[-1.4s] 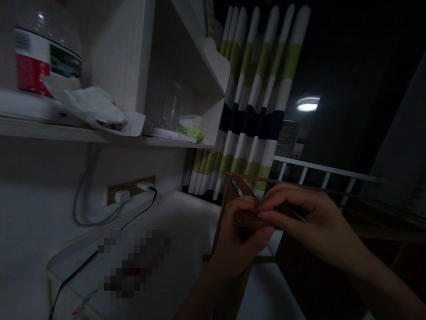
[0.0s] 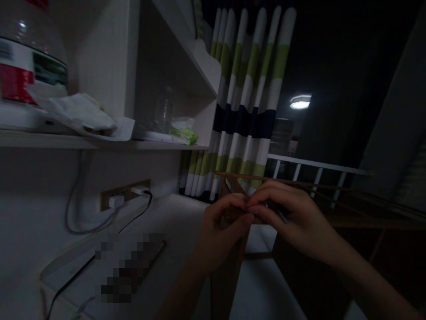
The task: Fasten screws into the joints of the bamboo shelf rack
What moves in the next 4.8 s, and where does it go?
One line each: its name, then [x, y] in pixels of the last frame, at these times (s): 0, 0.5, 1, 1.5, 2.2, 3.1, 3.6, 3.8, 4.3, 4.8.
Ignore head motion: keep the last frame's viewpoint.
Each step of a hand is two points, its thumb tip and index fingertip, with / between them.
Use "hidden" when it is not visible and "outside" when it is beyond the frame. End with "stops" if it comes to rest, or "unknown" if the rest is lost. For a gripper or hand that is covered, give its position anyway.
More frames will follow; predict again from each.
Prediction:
metal L-shaped hex key: [282, 215] [264, 206] [261, 207] [260, 209] [256, 208] [256, 216] [249, 188] [249, 202] [252, 204] [252, 204]
right hand: [253, 209]/[248, 212] [259, 195]/[249, 188] [258, 197]/[250, 195] [257, 199]/[248, 199] [255, 204]/[254, 203] [254, 216]/[243, 217] [239, 198]/[233, 200] [238, 192]/[238, 206] [263, 209]/[260, 210] [260, 213]/[261, 218]

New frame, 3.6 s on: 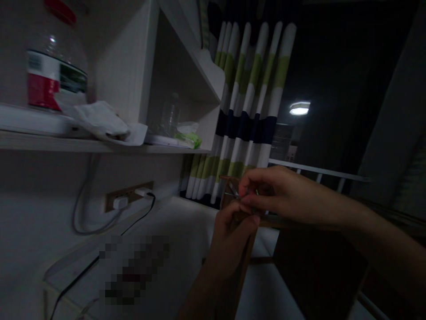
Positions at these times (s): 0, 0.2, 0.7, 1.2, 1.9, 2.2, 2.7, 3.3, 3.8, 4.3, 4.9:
metal L-shaped hex key: [257, 192] [257, 205] [259, 207] [259, 208] [259, 209] [260, 209] [260, 208] [259, 207] [263, 209] [264, 207] [264, 204]
left hand: [259, 216]/[256, 222] [259, 216]/[253, 223] [259, 216]/[258, 222] [261, 216]/[258, 221] [259, 215]/[259, 220] [259, 216]/[259, 221] [258, 216]/[258, 220] [259, 217]/[261, 220] [259, 216]/[261, 221] [259, 215]/[263, 221] [256, 214]/[263, 214]
right hand: [247, 201]/[242, 203] [247, 196]/[247, 209] [269, 212]/[266, 213] [267, 216]/[268, 220] [265, 216]/[269, 222] [264, 216]/[268, 222] [264, 218]/[267, 221] [265, 217]/[263, 218] [279, 187]/[274, 213] [283, 186]/[267, 206] [291, 222]/[268, 226]

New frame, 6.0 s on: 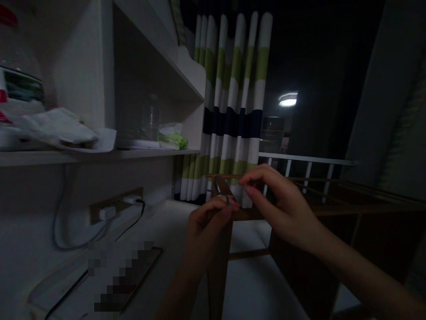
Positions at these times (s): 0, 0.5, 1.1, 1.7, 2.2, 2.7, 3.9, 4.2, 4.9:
metal L-shaped hex key: [224, 196] [215, 200] hidden hidden [234, 198] [231, 204] hidden hidden [231, 195]
right hand: [250, 191]/[238, 185] [226, 188]/[209, 190] [213, 191]/[201, 192] [217, 194]/[209, 198] [240, 198]/[225, 194] [254, 202]/[246, 214] [220, 221]/[219, 212] [216, 203]/[219, 203] [233, 189]/[227, 195]

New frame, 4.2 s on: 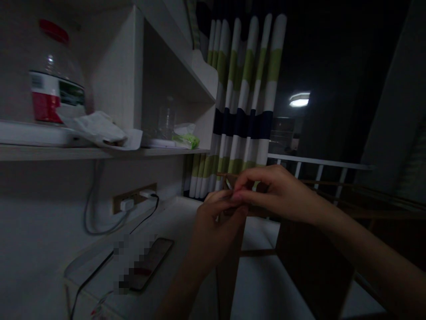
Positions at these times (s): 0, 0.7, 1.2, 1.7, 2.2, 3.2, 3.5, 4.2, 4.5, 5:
metal L-shaped hex key: hidden [245, 191] [248, 198] hidden hidden hidden hidden hidden [245, 210] [233, 200]
right hand: [235, 197]/[236, 198] [248, 187]/[242, 192] [265, 197]/[273, 211] [239, 216]/[233, 230] [230, 198]/[229, 212] [267, 206]/[261, 205] [277, 210]/[255, 214] [243, 221]/[224, 218] [231, 207]/[221, 198] [219, 193]/[223, 193]

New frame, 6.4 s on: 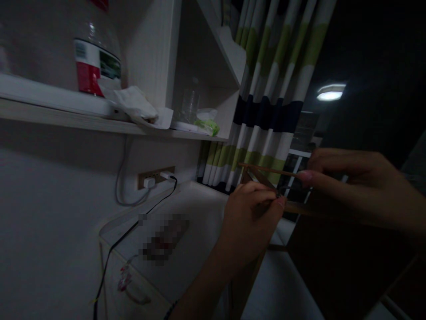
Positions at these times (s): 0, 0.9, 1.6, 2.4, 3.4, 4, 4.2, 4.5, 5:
metal L-shaped hex key: [289, 188] [285, 191] [306, 202] [280, 195] [286, 198] [284, 195] [280, 192] [277, 186] [279, 188]
left hand: [284, 200]/[288, 206] [280, 200]/[281, 206] [278, 200]/[279, 205] [264, 194]/[274, 190] [278, 208]/[279, 198] [284, 209]/[283, 200] [283, 209]/[280, 204] [284, 207]/[281, 202] [278, 202]/[278, 205]
right hand: [298, 180]/[305, 191] [294, 193]/[284, 191] [301, 198]/[282, 194] [289, 196]/[279, 195] [289, 197]/[277, 195] [283, 191]/[273, 185] [278, 187]/[271, 188] [284, 181]/[266, 185] [284, 185]/[268, 185]

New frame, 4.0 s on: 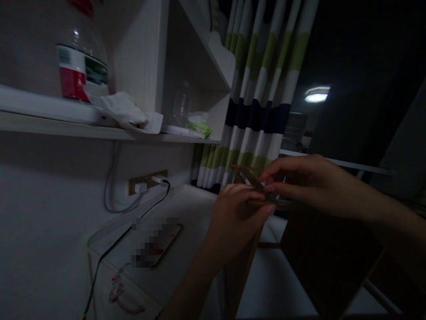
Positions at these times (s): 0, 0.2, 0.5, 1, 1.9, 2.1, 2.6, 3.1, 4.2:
metal L-shaped hex key: [269, 195] [265, 192] [263, 187] [265, 188] [277, 189] [275, 193] [257, 187] [243, 182] [278, 206]
left hand: [271, 207]/[269, 200] [270, 208]/[267, 203] [270, 206]/[268, 201] [266, 201]/[265, 204] stops
right hand: [267, 191]/[259, 186] [263, 188]/[257, 188] [269, 182]/[254, 186] [269, 185]/[255, 185] [293, 196]/[278, 188] [291, 205]/[284, 212] [263, 212]/[251, 209] [248, 186]/[235, 181] [283, 195]/[286, 211]

